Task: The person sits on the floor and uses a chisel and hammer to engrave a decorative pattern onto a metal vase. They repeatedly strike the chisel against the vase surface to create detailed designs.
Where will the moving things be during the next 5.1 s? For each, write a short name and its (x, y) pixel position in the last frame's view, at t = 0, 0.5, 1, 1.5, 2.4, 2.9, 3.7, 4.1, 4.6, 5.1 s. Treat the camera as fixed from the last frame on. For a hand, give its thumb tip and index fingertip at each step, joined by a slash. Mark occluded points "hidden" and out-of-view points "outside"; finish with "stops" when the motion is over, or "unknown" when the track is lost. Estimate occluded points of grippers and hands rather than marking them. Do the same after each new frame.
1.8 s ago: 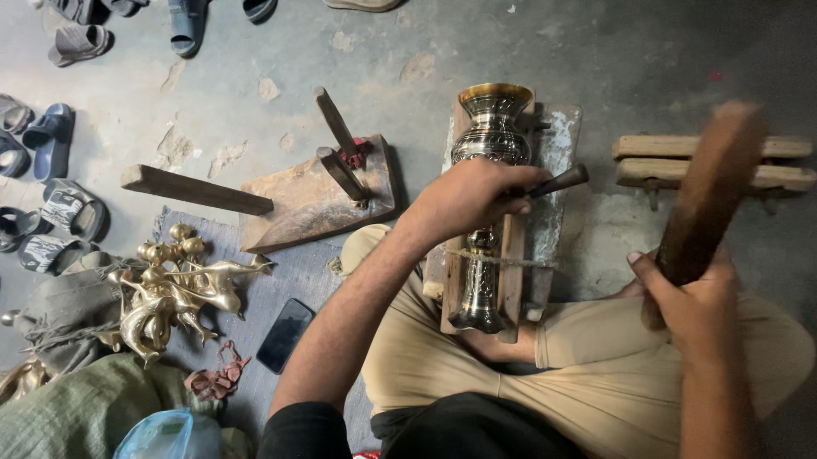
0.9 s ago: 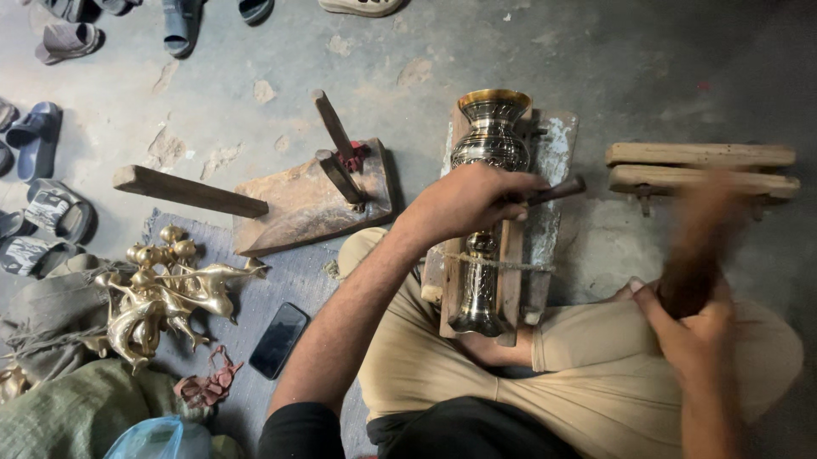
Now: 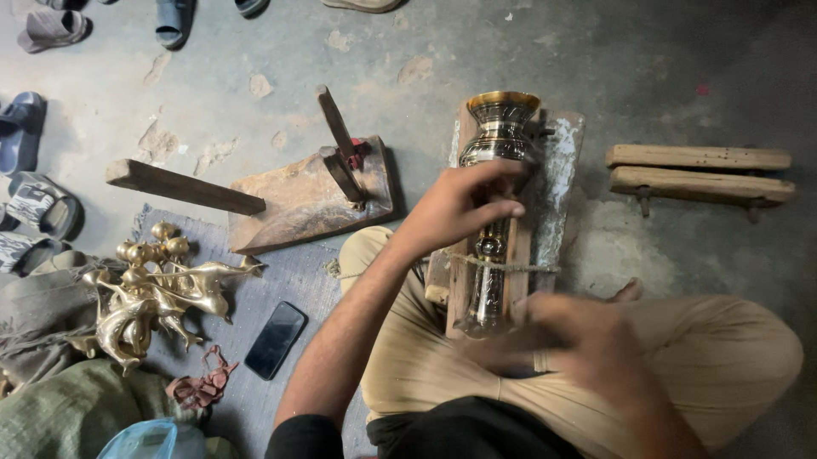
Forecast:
wooden mallet stick: (517, 344) (706, 197) (657, 205) (629, 217) (536, 337) (459, 362) (655, 191) (653, 186) (672, 198) (726, 210)
dark metal engraving chisel: (513, 180) (545, 187) (542, 186) (541, 189) (479, 175) (498, 178) (542, 183) (543, 184) (543, 187) (533, 189)
left hand: (518, 214)/(521, 171) (523, 217)/(538, 177) (519, 216)/(535, 177) (522, 217)/(540, 180) (486, 204)/(483, 161) (502, 212)/(500, 170) (526, 215)/(538, 176) (528, 216)/(542, 177) (527, 215)/(542, 180) (519, 218)/(529, 182)
right hand: (529, 338)/(526, 306) (629, 261)/(662, 241) (636, 256)/(664, 231) (641, 264)/(666, 236) (560, 349)/(554, 313) (509, 339)/(494, 309) (692, 244)/(705, 186) (678, 233)/(698, 175) (693, 245)/(705, 188) (703, 247)/(736, 213)

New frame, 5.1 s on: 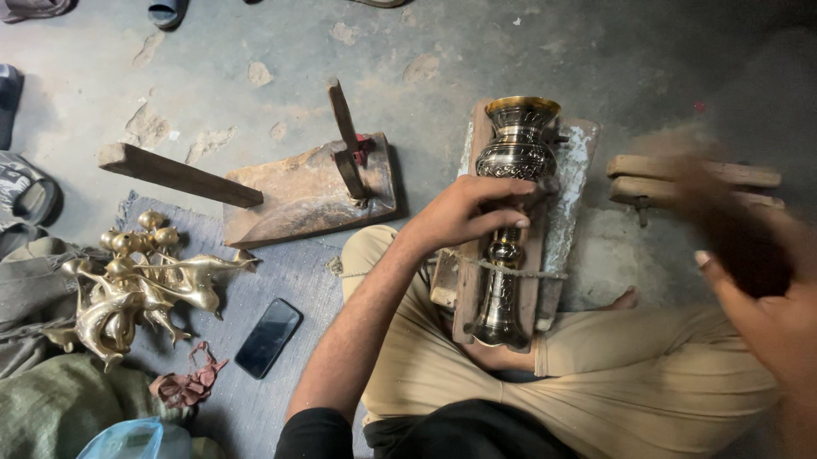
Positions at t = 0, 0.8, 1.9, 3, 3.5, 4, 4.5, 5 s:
wooden mallet stick: (721, 223) (625, 224) (637, 253) (651, 210) (692, 186) (656, 209) (655, 245) (764, 250)
dark metal engraving chisel: (536, 194) (550, 199) (558, 209) (548, 192) (547, 189) (550, 190) (526, 201) (541, 220)
left hand: (521, 222)/(533, 187) (526, 221)/(547, 188) (529, 227)/(553, 197) (527, 221)/(542, 184) (526, 219)/(543, 180) (530, 220)/(546, 182) (519, 238)/(523, 197) (524, 252)/(536, 213)
right hand: (697, 258)/(730, 226) (629, 276)/(654, 246) (647, 302)/(673, 274) (619, 265)/(651, 242) (637, 257)/(670, 216) (648, 260)/(680, 223) (675, 299)/(703, 262) (660, 289)/(702, 268)

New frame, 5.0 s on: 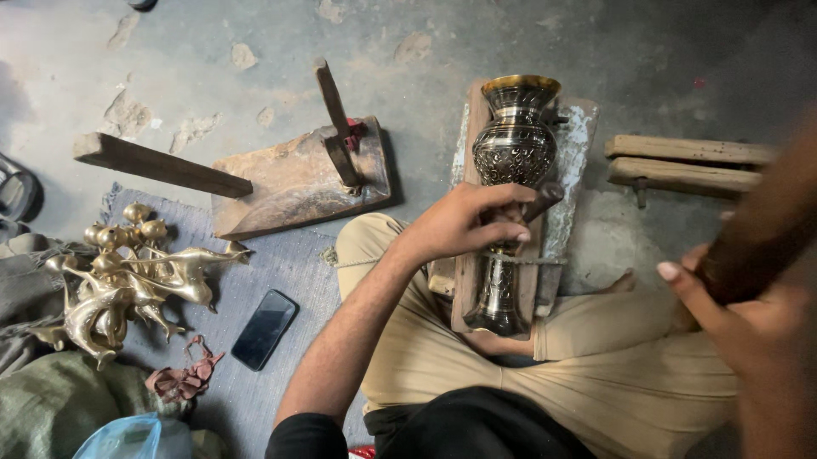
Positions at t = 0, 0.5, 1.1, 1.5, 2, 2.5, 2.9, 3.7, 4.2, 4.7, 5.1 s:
wooden mallet stick: (763, 229) (663, 225) (668, 240) (579, 247) (593, 154) (601, 240) (631, 223) (661, 216) (650, 221) (734, 162) (660, 199)
dark metal engraving chisel: (539, 204) (546, 206) (535, 210) (477, 238) (477, 196) (525, 240) (527, 230) (522, 235) (520, 230) (519, 234) (515, 236)
left hand: (522, 237)/(534, 197) (527, 237)/(546, 198) (523, 239)/(535, 203) (476, 268)/(471, 237) (489, 217)/(479, 188) (511, 269)/(521, 233) (512, 263)/(522, 227) (511, 266)/(522, 233) (514, 259)/(527, 224) (509, 270)/(518, 231) (509, 272)/(517, 230)
right hand: (658, 271)/(700, 249) (683, 272)/(709, 224) (721, 289)/(728, 238) (569, 306)/(591, 265) (536, 218)/(563, 176) (613, 291)/(635, 239) (675, 275)/(675, 210) (686, 270)/(669, 201) (706, 258)/(696, 211) (689, 254)/(693, 200) (653, 255)/(652, 196)

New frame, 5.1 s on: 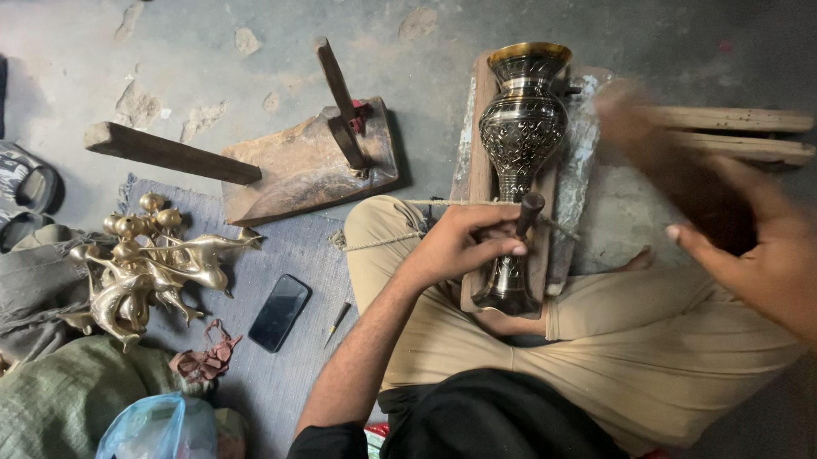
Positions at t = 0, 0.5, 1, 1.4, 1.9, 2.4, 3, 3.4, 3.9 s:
wooden mallet stick: (679, 172) (646, 194) (617, 190) (620, 175) (609, 169) (601, 185) (612, 178) (598, 182) (603, 181)
dark metal engraving chisel: (526, 215) (524, 217) (508, 213) (504, 215) (501, 224) (504, 217) (497, 218) stops
left hand: (521, 252)/(528, 209) (519, 254)/(529, 215) (515, 243)/(505, 207) (512, 249)/(501, 213) stops
right hand: (671, 231)/(670, 170) (693, 241)/(673, 176) (712, 231)/(677, 166) (675, 193)/(673, 134) (667, 215)/(629, 156) (661, 215)/(638, 160) (670, 210)/(649, 149) (674, 207)/(662, 161) (662, 197)/(636, 142)

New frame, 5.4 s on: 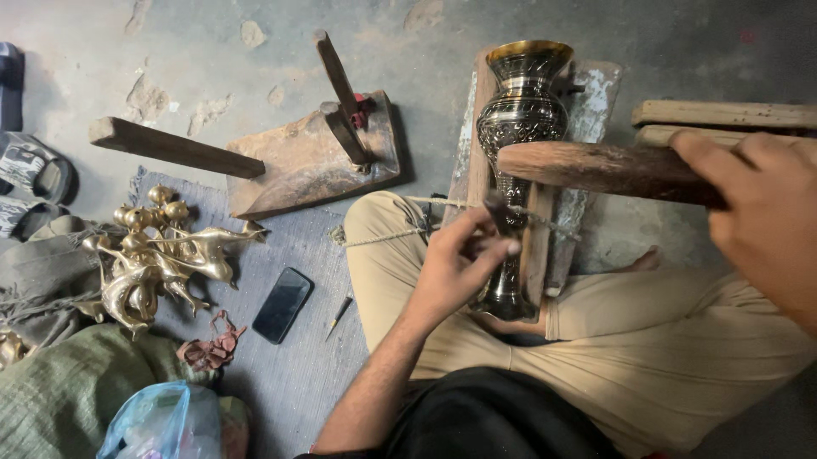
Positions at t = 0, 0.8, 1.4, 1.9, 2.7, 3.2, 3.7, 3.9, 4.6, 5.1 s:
wooden mallet stick: (615, 172) (620, 207) (639, 202) (594, 265) (554, 253) (653, 144) (630, 127) (641, 133) (654, 144) (666, 156)
dark metal engraving chisel: (498, 215) (520, 235) (524, 232) (440, 235) (467, 196) (516, 193) (520, 187) (521, 189) (519, 201) (527, 202)
engraved black and brass vase: (514, 175) (514, 175) (514, 175) (514, 175) (528, 156) stops
left hand: (514, 246)/(499, 221) (518, 266)/(515, 226) (521, 266)/(521, 227) (479, 248)/(468, 221) (501, 212)/(487, 177) (537, 217)/(525, 183) (540, 217)/(530, 179) (543, 216)/(532, 180) (539, 230)/(525, 194) (538, 232)/(528, 198)
right hand: (714, 207)/(682, 154) (689, 238)/(662, 172) (708, 230)/(688, 176) (667, 308)/(636, 243) (531, 297)/(554, 245) (687, 211)/(706, 141) (705, 178)/(654, 117) (727, 184)/(675, 128) (776, 152)/(709, 96) (757, 190)/(701, 123)

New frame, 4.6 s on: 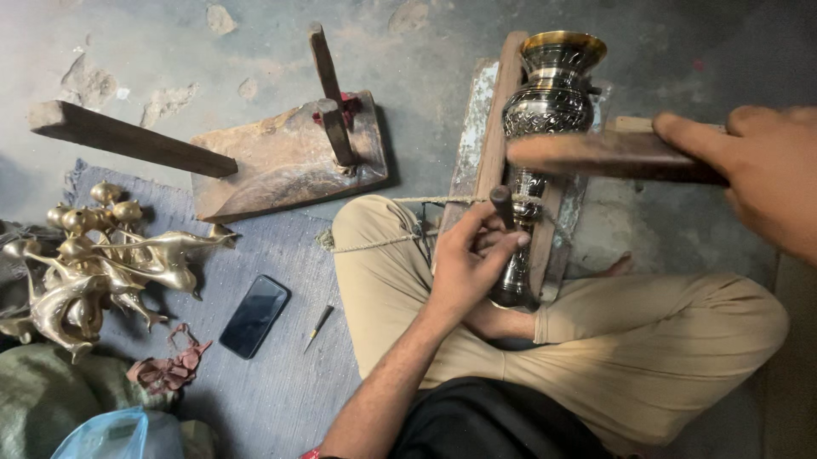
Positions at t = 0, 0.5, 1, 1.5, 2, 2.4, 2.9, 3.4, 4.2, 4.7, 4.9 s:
wooden mallet stick: (623, 157) (633, 169) (639, 157) (631, 169) (624, 162) (598, 187) (598, 178) (593, 182) (557, 223) (566, 219) (570, 219)
dark metal engraving chisel: (504, 208) (512, 209) (513, 209) (507, 201) (491, 228) (487, 227) (487, 225) (482, 219) (453, 269) (457, 262) (461, 262)
left hand: (523, 236)/(509, 200) (522, 238)/(512, 205) (522, 240)/(514, 203) (522, 232)/(508, 198) (504, 252)/(493, 218) (498, 252)/(488, 225) (498, 253)/(487, 221) (496, 247)/(485, 216) (474, 263)/(471, 246) (476, 263)/(465, 245) (481, 262)/(472, 249)
right hand: (726, 168)/(671, 115) (710, 201)/(664, 140) (691, 206)/(666, 151) (723, 202)/(694, 133) (699, 203)/(679, 127) (688, 228)/(636, 159) (661, 220)/(630, 163) (691, 205)/(647, 147) (644, 217)/(609, 173) (641, 236)/(615, 180) (652, 233)/(618, 180)

